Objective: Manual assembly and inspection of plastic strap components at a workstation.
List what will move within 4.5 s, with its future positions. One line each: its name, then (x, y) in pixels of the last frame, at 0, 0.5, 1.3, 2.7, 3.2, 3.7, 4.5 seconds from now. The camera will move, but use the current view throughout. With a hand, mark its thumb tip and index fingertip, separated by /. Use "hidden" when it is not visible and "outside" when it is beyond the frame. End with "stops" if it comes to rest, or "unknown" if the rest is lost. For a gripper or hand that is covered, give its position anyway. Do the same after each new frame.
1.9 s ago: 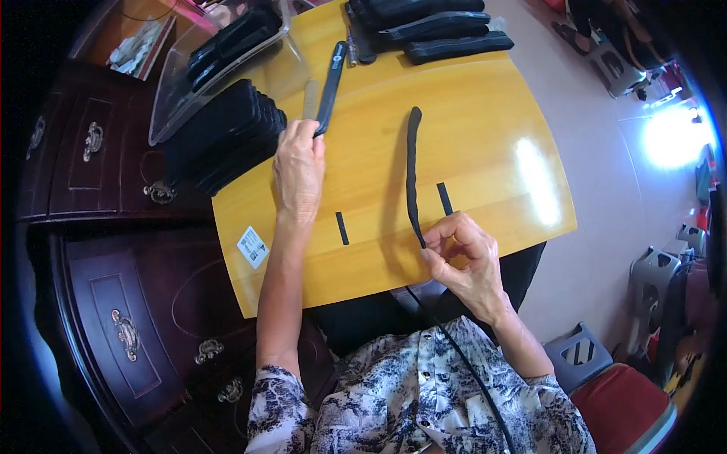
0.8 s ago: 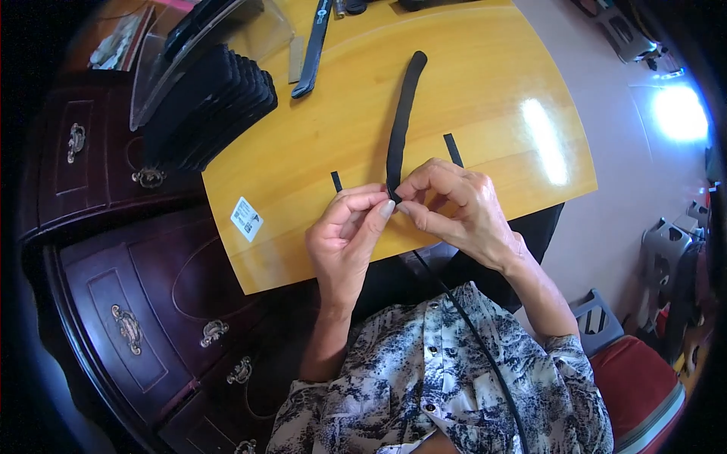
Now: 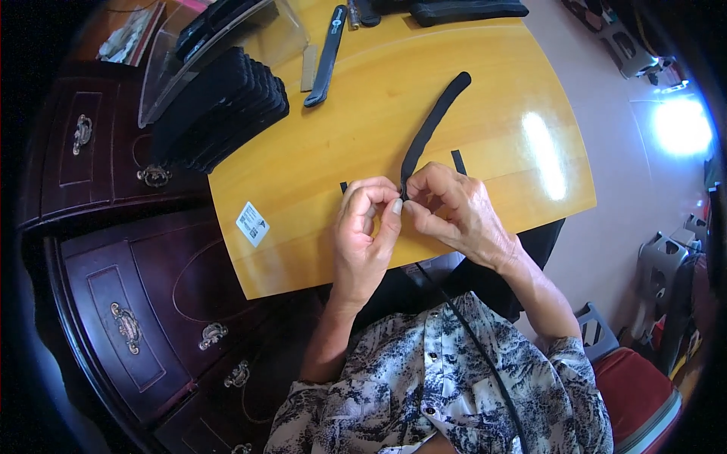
black hook-and-loop strap: (428, 127) (430, 121) (443, 122) (462, 135) (350, 170) (379, 162) (330, 180)
black hook-and-loop strap: hidden hidden hidden (486, 89) (538, 54) (488, 77) (477, 66)
left hand: (397, 203)/(396, 201) (406, 192)/(400, 188) (428, 175)/(430, 180) (425, 224)/(441, 197) (335, 274)/(349, 243) (365, 248)/(382, 218) (357, 234)/(377, 240)
right hand: (409, 211)/(420, 198) (419, 195)/(425, 187) (451, 172)/(453, 177) (536, 26)/(506, 43) (579, 27)/(565, 37) (539, 49)/(535, 54) (536, 67)/(544, 60)

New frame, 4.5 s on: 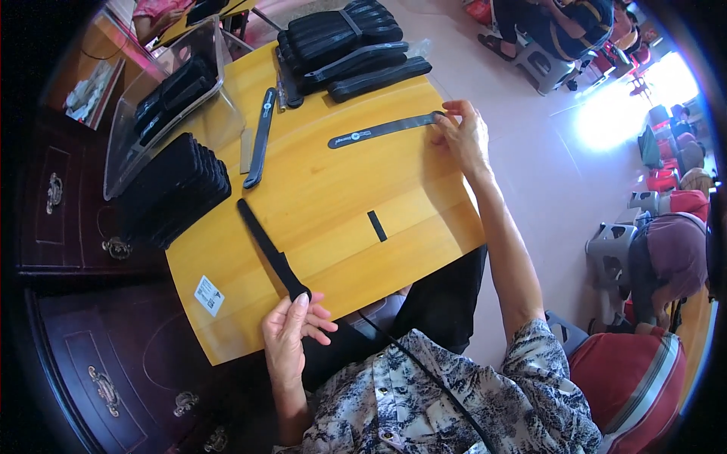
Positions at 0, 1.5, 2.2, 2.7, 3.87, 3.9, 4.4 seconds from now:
black hook-and-loop strap: (270, 250) (317, 240) (324, 257) (341, 251) (329, 248) (329, 248) (328, 233)
left hand: (299, 294)/(318, 298) (326, 296)/(342, 304) (342, 323)/(337, 314) (338, 323)/(338, 310) (339, 311)/(336, 307) stops
right hand: (441, 116)/(448, 107) (337, 313)/(344, 296) (350, 310)/(350, 303) (355, 313)/(355, 302) (353, 312)/(354, 302) (353, 312)/(354, 302) (345, 306)/(352, 297)

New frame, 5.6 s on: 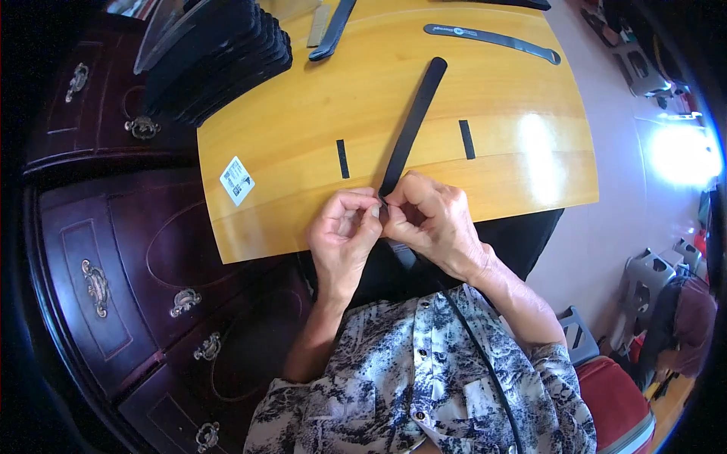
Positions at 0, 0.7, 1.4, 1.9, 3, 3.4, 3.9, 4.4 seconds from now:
black hook-and-loop strap: (411, 125) (403, 127) (405, 127) (396, 127) (430, 135) (413, 131) (419, 131) (409, 116)
left hand: (377, 209)/(375, 204) (377, 209)/(374, 203) (373, 201)/(374, 197) (372, 197)/(372, 194) (387, 205)/(379, 193) (386, 196)/(382, 190) (386, 193)/(384, 188) (382, 188)/(373, 181)
right hand: (388, 214)/(401, 207) (386, 217)/(397, 208) (379, 201)/(396, 196) (373, 214)/(388, 202) (397, 201)/(409, 195) (399, 196)/(412, 193) (394, 194)/(412, 195) (387, 182)/(398, 171)

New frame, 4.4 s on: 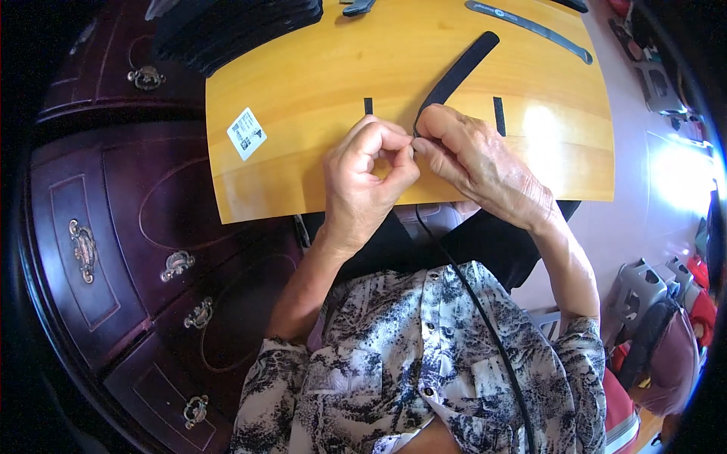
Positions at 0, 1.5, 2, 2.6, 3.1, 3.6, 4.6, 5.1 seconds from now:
black hook-and-loop strap: (449, 84) (429, 124) (462, 106) (520, 127) (483, 169) (415, 104) (437, 189) (449, 135)
black hook-and-loop strap: hidden (462, 143) (489, 118) (539, 92) (640, 122) (566, 59) (537, 53) (537, 53)
left hand: (408, 154)/(402, 144) (374, 128)/(398, 129) (415, 137)/(424, 139) (472, 179)/(463, 181) (365, 217)/(347, 224) (331, 182)/(317, 192) (368, 209)/(350, 211) (325, 172)/(322, 162)
right hand: (419, 147)/(430, 138) (501, 147)/(503, 167) (482, 165)/(480, 92) (563, 86)/(526, 84) (675, 124)/(662, 115) (601, 76)/(587, 70) (492, 183)/(490, 149) (509, 193)/(515, 131)

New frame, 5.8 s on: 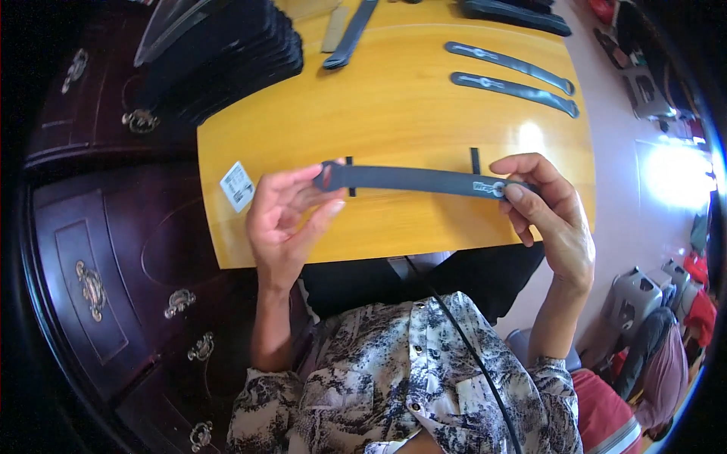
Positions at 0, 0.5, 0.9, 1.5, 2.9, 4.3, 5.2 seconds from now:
black hook-and-loop strap: (423, 179) (414, 189) (415, 161) (416, 152) (415, 151) (417, 148) (425, 146)
left hand: (331, 193)/(317, 169) (333, 195)/(328, 182) (335, 166)/(336, 164) (339, 160)/(332, 150) (335, 159)/(326, 152) (343, 161)/(336, 156) (386, 203)/(374, 140)
right hand: (511, 184)/(497, 170) (496, 190)/(500, 190) (508, 156)/(498, 158) (504, 146)/(507, 157) (494, 142)/(497, 155) (499, 133)/(510, 145) (396, 198)/(394, 140)

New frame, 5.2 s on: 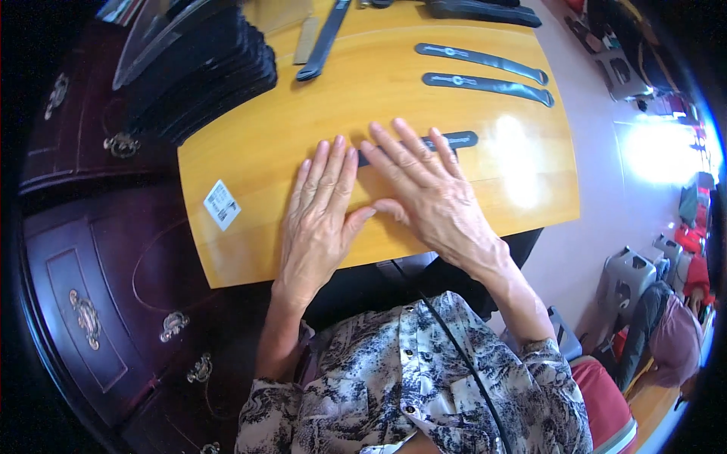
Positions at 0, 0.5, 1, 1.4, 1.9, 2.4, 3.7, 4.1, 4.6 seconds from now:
black hook-and-loop strap: (403, 149) (386, 156) (396, 153) stops
black hook-and-loop strap: (490, 85) (490, 85) (490, 85) (487, 93) (574, 178) (445, 195) (397, 173) (398, 168) (395, 167)
left hand: (369, 209)/(352, 148) (372, 215)/(353, 155) (370, 215)/(351, 155) (368, 213)/(356, 156) (393, 229)/(389, 178) (358, 226)/(362, 219) (317, 188)/(313, 187) (320, 184)/(314, 184) (320, 182)/(314, 182)
right hand: (379, 203)/(372, 146) (397, 212)/(392, 145) (455, 172)/(457, 121) (510, 104)/(502, 82) (552, 187)/(553, 171) (477, 191)/(473, 183) (497, 165)/(502, 171) (496, 158)/(504, 167) (498, 153)/(502, 163)

